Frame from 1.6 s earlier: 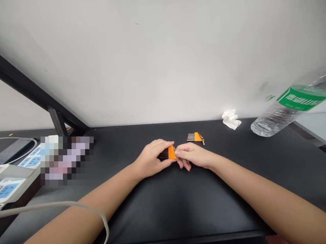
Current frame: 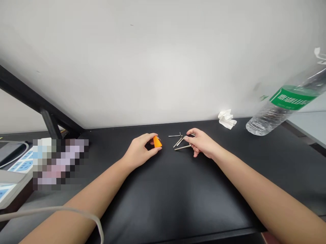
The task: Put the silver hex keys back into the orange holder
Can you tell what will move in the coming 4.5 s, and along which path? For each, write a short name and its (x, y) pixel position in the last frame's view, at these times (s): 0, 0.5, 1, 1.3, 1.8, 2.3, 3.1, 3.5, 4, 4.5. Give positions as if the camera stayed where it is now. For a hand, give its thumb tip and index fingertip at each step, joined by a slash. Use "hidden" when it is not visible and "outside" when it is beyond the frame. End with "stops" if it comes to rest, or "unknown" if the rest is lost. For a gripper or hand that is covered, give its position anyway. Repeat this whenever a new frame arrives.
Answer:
largest silver hex key: (183, 147) (182, 144) (179, 148) (178, 150) (174, 154) stops
large silver hex key: hidden hidden hidden hidden (192, 135) (178, 142) (178, 153) stops
medium silver hex key: (179, 142) (179, 142) (179, 142) (179, 142) (179, 142) (179, 142) (178, 147) (180, 152) stops
thin silver hex key: (175, 136) (175, 136) (175, 136) (175, 136) (175, 136) (175, 136) (175, 136) (170, 129) (179, 138) (179, 142)
right hand: (182, 137)/(186, 136) (188, 141)/(187, 140) (186, 136)/(192, 143) (186, 137)/(189, 142) (190, 138)/(192, 139) (181, 146)/(179, 145) (182, 146)/(181, 150) (175, 130)/(171, 128) (186, 137)/(179, 136) (192, 147)/(184, 149)

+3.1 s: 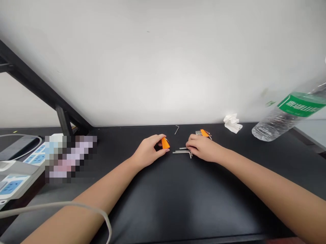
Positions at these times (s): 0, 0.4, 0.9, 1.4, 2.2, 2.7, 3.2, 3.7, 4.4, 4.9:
orange hex key holder: (166, 144) (165, 143) (167, 146) (166, 145) (169, 147) (178, 158) (170, 148) (167, 143) stops
medium silver hex key: (184, 148) (186, 154) stops
small silver hex key: hidden hidden hidden hidden hidden hidden (184, 146) (191, 149) (190, 148) hidden
thin silver hex key: (177, 129) (176, 129) (185, 139) (185, 143) hidden hidden (184, 144) (188, 144) (192, 145) hidden
left hand: (168, 149)/(167, 138) (167, 149)/(167, 137) (169, 151)/(169, 139) (168, 150)/(169, 138) (170, 153)/(170, 140) (179, 165)/(181, 152) (171, 153)/(172, 142) (169, 149)/(168, 139) stops
right hand: (188, 147)/(187, 151) (181, 131)/(177, 129) (192, 138)/(185, 137) (198, 148)/(190, 150) (188, 158)/(180, 158) (180, 154)/(183, 159) (190, 145)/(193, 150) (197, 146)/(205, 152) (196, 145)/(196, 147) (190, 157)/(189, 157)

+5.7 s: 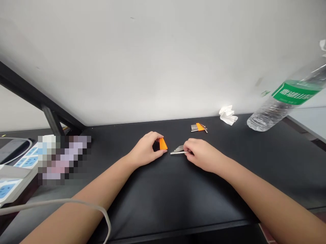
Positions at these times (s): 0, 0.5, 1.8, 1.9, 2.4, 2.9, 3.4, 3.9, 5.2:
orange hex key holder: (163, 144) (163, 145) (162, 144) (163, 145) (165, 148) (165, 149) (169, 153) (164, 147) (167, 150)
largest silver hex key: (178, 153) (174, 148) (168, 151) (169, 151) (170, 154) (171, 155) (170, 154) (169, 153) (173, 158)
large silver hex key: (180, 150) (180, 150) (179, 154) (180, 156) (174, 149) (173, 150) (174, 156) (168, 151) (172, 154)
left hand: (165, 150)/(163, 140) (165, 151)/(163, 139) (164, 150)/(163, 139) (165, 151)/(164, 140) (167, 155)/(165, 142) (168, 156)/(166, 144) (170, 158)/(171, 148) (166, 153)/(169, 142) (168, 155)/(171, 144)
right hand: (190, 152)/(189, 156) (185, 147)/(181, 151) (188, 152)/(187, 155) (189, 154)/(188, 157) (182, 149)/(180, 152) (184, 150)/(180, 155) (177, 154)/(174, 154) (190, 148)/(188, 152) (183, 152)/(178, 152)

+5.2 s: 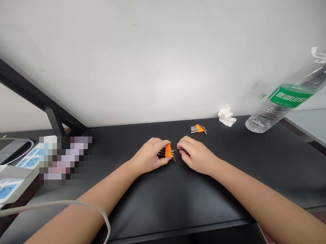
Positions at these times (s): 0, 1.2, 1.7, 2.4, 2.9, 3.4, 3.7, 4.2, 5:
orange hex key holder: (168, 151) (171, 153) (171, 152) (166, 146) (167, 147) (170, 150) (169, 151) (173, 156) (169, 150)
largest silver hex key: (174, 158) (176, 160) (178, 161) (171, 153) (173, 154) (176, 157) (176, 159) (181, 163) (176, 158)
small silver hex key: hidden hidden hidden (182, 146) (186, 151) (176, 147) (175, 148) (177, 153) hidden
left hand: (169, 156)/(171, 145) (172, 157)/(175, 147) (173, 158)/(175, 145) (166, 151)/(170, 139) (168, 152)/(171, 139) (170, 155)/(173, 143) (171, 156)/(174, 145) (175, 159)/(180, 144) (171, 156)/(172, 143)
right hand: (183, 152)/(178, 153) (183, 153)/(182, 159) (179, 151)/(177, 157) (191, 146)/(190, 149) (193, 154)/(194, 156) (185, 149)/(182, 152) (186, 151)/(182, 157) (177, 153)/(179, 153) (185, 145)/(187, 147)

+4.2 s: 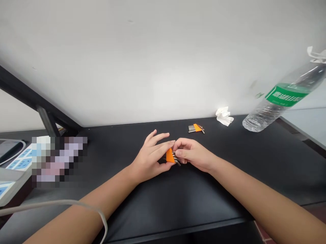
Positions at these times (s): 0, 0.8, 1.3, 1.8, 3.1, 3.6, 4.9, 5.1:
orange hex key holder: (170, 156) (166, 150) (163, 148) (164, 147) (166, 150) stops
largest silver hex key: (178, 163) (172, 159) (169, 155) (170, 155) (172, 158) (172, 160) (174, 161) (173, 159)
thin silver hex key: hidden (179, 145) (180, 146) (181, 145) (172, 145) (172, 147) (171, 149) hidden
left hand: (172, 159)/(177, 144) (167, 156)/(169, 143) (165, 154)/(165, 140) (165, 153)/(166, 140) (167, 155)/(168, 143) (168, 159)/(170, 145) (169, 157)/(172, 145) (168, 155)/(170, 143)
right hand: (173, 154)/(175, 153) (182, 145)/(184, 147) (186, 144)/(187, 149) (188, 147)/(188, 150) (182, 148)/(176, 150) (185, 150)/(179, 155) (181, 148)/(183, 149) (191, 151)/(191, 152)

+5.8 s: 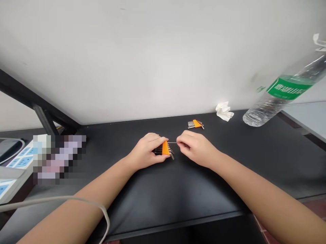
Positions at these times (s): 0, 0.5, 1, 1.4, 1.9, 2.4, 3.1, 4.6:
orange hex key holder: (166, 148) (166, 150) (169, 153) (167, 152) (167, 152) (155, 137) (151, 133) (151, 133)
hex key set in orange holder: (196, 123) (196, 123) (196, 123) (196, 123) (196, 123) (193, 125) (166, 149) (167, 147)
largest silver hex key: (172, 157) (173, 158) (176, 162) (175, 160) (174, 157) (160, 140) hidden hidden
left hand: (168, 154)/(170, 141) (170, 156)/(171, 144) (172, 158)/(174, 146) (172, 161)/(173, 145) (169, 157)/(171, 143) (156, 140)/(156, 131) (168, 153)/(165, 147) (168, 150)/(169, 138)
right hand: (182, 144)/(179, 147) (180, 147)/(177, 152) (171, 145)/(174, 151) (171, 164)/(175, 158) (178, 148)/(181, 146) (197, 127)/(198, 128) (174, 152)/(174, 154) (174, 150)/(175, 146)

